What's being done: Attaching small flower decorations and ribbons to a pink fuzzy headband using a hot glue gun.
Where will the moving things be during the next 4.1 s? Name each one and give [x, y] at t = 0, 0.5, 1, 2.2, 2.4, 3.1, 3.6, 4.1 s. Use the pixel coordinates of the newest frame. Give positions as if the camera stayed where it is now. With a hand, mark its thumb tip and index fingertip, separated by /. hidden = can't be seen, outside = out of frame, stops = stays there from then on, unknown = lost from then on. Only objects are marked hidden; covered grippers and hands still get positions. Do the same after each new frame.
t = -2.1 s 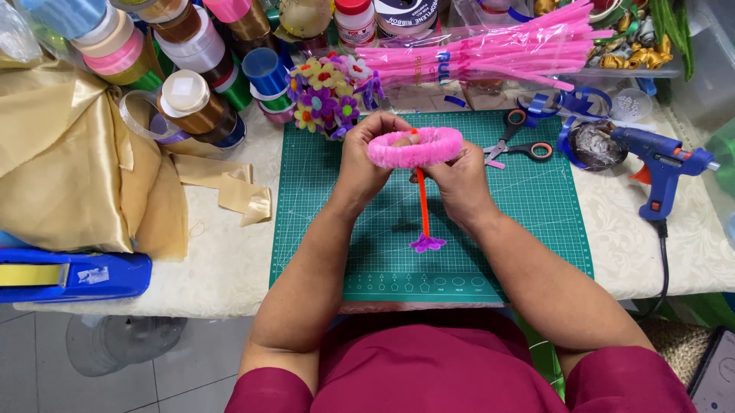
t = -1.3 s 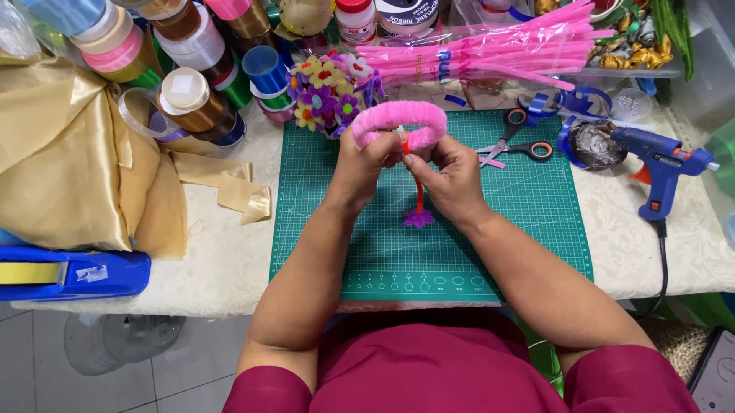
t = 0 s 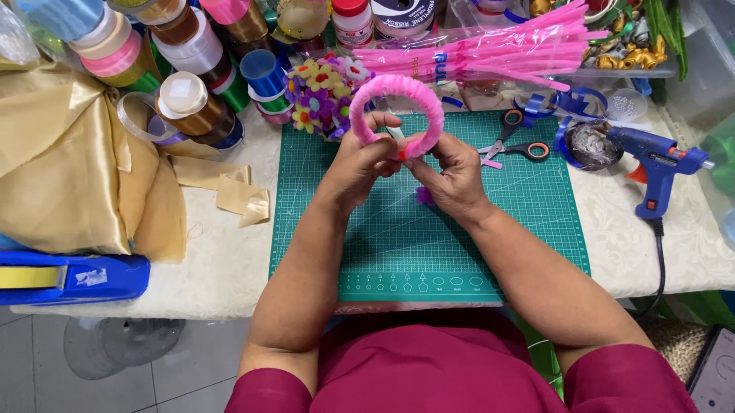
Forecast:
pink fuzzy ring headband: [397, 117] [400, 113] [396, 119] [413, 151] [410, 144] [405, 140] [401, 135] [408, 124]
purple flower with orange stem: [424, 194] [424, 193] [420, 193] [418, 210] [417, 208] [404, 202] [407, 183] [420, 180]
left hand: [403, 146]/[399, 123] [402, 146]/[397, 123] [402, 136]/[392, 133] [414, 139]/[406, 140] [411, 143]/[404, 139] [408, 142]/[397, 137] [405, 147]/[398, 145] [420, 146]/[419, 128]
right hand: [401, 158]/[403, 145] [401, 155]/[405, 146] [402, 154]/[407, 142] [407, 156]/[415, 131] [407, 150]/[410, 133] [405, 156]/[410, 136] [406, 154]/[409, 135] [418, 153]/[417, 149]

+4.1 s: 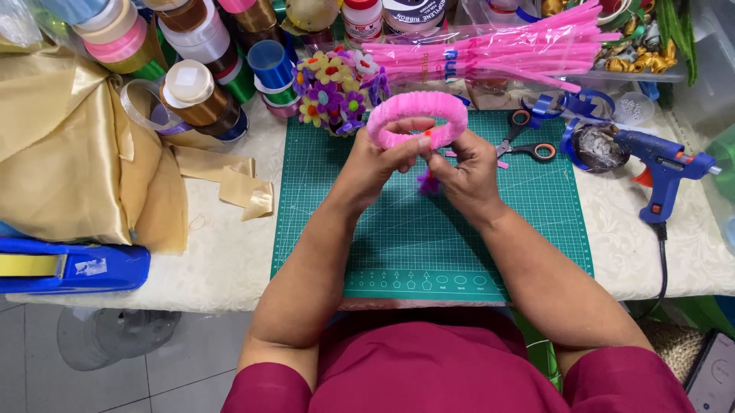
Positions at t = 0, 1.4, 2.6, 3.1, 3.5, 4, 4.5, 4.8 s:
pink fuzzy ring headband: [417, 120] [435, 98] [429, 94] [430, 97] [424, 88] [426, 86] [427, 84] [426, 92]
purple flower with orange stem: [427, 178] [439, 182] [435, 180] [441, 186] [442, 187] [442, 186] [439, 185] [427, 196]
left hand: [429, 143]/[428, 125] [427, 137]/[424, 122] [429, 129]/[425, 117] [427, 125]/[422, 112] [430, 128]/[425, 115] [433, 131]/[429, 124] [427, 129]/[427, 124] [418, 138]/[427, 128]
right hand: [426, 150]/[425, 146] [427, 148]/[427, 131] [425, 143]/[426, 138] [426, 143]/[426, 138] [427, 142]/[428, 136] [432, 143]/[429, 143] [433, 145]/[427, 144] [439, 144]/[442, 134]

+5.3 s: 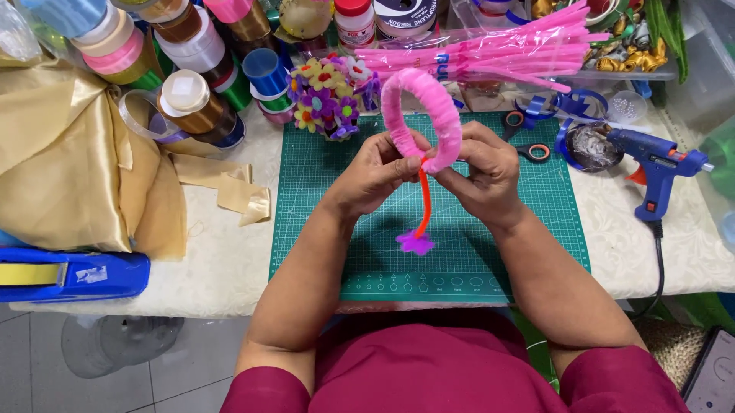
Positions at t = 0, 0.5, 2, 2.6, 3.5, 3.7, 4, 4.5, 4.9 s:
pink fuzzy ring headband: [421, 119] [436, 108] [457, 87] [465, 91] [456, 100] [451, 99] [450, 96] [439, 95] [435, 95]
purple flower with orange stem: [424, 216] [419, 199] [411, 204] [425, 206] [436, 196] [432, 196] [431, 185] stops
left hand: [422, 160]/[429, 145] [422, 147]/[419, 126] [431, 147]/[436, 134] [435, 152]/[440, 137] [439, 152]/[435, 158] [437, 151]/[435, 147] [439, 148]/[438, 127] [428, 145]/[424, 118] [432, 150]/[425, 120]
right hand: [425, 164]/[430, 157] [424, 149]/[429, 145] [444, 127]/[442, 130] [443, 132]/[446, 131] [448, 145]/[441, 144] [445, 145]/[439, 141] [442, 142]/[436, 137] [431, 143]/[424, 132] [435, 142]/[428, 132]

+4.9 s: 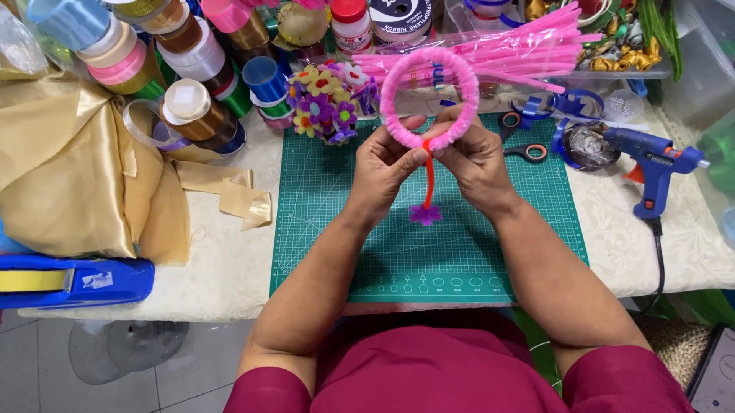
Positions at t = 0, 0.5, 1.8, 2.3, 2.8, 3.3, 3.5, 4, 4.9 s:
pink fuzzy ring headband: [430, 99] [364, 78] [322, 63] [327, 66] [365, 76] [341, 68] [347, 70] [343, 73] [465, 358]
purple flower with orange stem: [430, 190] [405, 163] [381, 152] [388, 150] [392, 156] [385, 154] [385, 155] [389, 153] [413, 254]
left hand: [428, 153]/[421, 123] [392, 126]/[374, 112] [357, 104]/[336, 92] [360, 106]/[335, 90] [386, 123]/[368, 108] [370, 114]/[350, 100] [374, 116]/[354, 102] [378, 128]/[358, 111] [423, 326]/[440, 319]
right hand: [431, 144]/[424, 135] [417, 153]/[404, 146] [392, 190]/[383, 161] [394, 176]/[393, 168] [392, 178]/[395, 172] [387, 178]/[386, 167] [386, 178]/[386, 170] [390, 173]/[391, 162] [398, 228]/[399, 207]

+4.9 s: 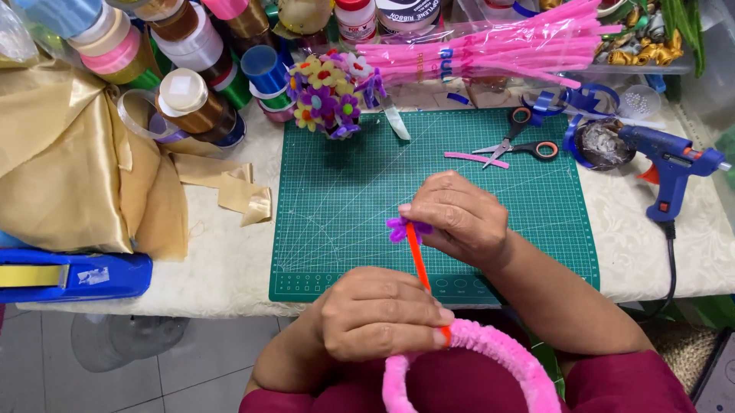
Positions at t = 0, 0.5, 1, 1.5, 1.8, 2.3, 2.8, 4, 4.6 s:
pink fuzzy ring headband: [471, 373] [470, 373] [472, 374] [473, 375] [473, 375] [474, 373] [476, 373] outside [437, 7]
purple flower with orange stem: [418, 259] [415, 260] [414, 260] [415, 260] [415, 260] [415, 258] [417, 258] [415, 112] [420, 124]
left hand: [427, 338]/[445, 330] [429, 339]/[443, 331] [429, 339]/[443, 332] [430, 340]/[444, 333] [429, 340]/[445, 333] [431, 339]/[446, 332] [432, 338]/[446, 333] [428, 62]/[417, 38] [422, 103]/[407, 61]
right hand: [402, 230]/[404, 209] [397, 231]/[399, 213] [399, 229]/[403, 217] [401, 231]/[405, 220] [402, 231]/[404, 221] [402, 227]/[395, 210] [402, 229]/[403, 223] [472, 83]/[474, 55] [465, 14]/[461, 2]

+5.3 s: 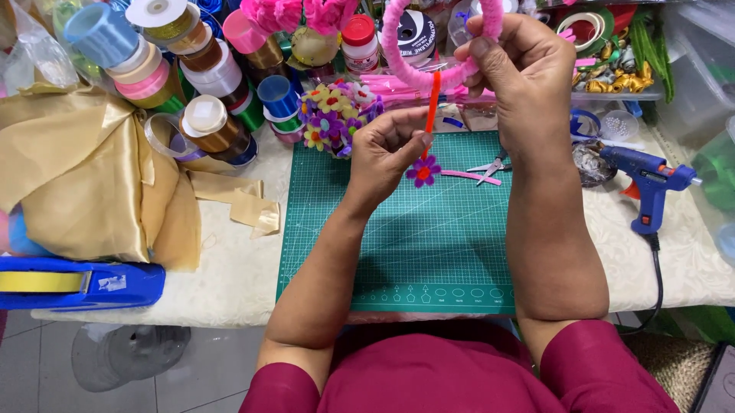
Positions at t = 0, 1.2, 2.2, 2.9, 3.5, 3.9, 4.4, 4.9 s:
pink fuzzy ring headband: [442, 37] [318, 10] [242, 25] [334, 0] [345, 1] outside outside [326, 9]
purple flower with orange stem: [428, 140] [354, 118] [307, 137] [383, 132] [381, 151] [381, 141] [383, 137] [368, 149]
violet flower with white stem: hidden hidden [356, 104] [432, 37] [413, 59] [448, 41] [403, 54] [369, 71]
left hand: [427, 133]/[428, 111] [289, 49]/[285, 21] [212, 54]/[217, 33] [308, 47]/[316, 30] [307, 51]/[325, 31] [310, 47]/[326, 26] [311, 41]/[326, 23] [361, 56]/[317, 10]
right hand: [472, 35]/[469, 26] [348, 165]/[337, 146] [369, 112]/[370, 98] [444, 62]/[453, 49] [421, 80]/[430, 65] [445, 62]/[453, 19] [416, 100]/[438, 89] [385, 114]/[390, 99]

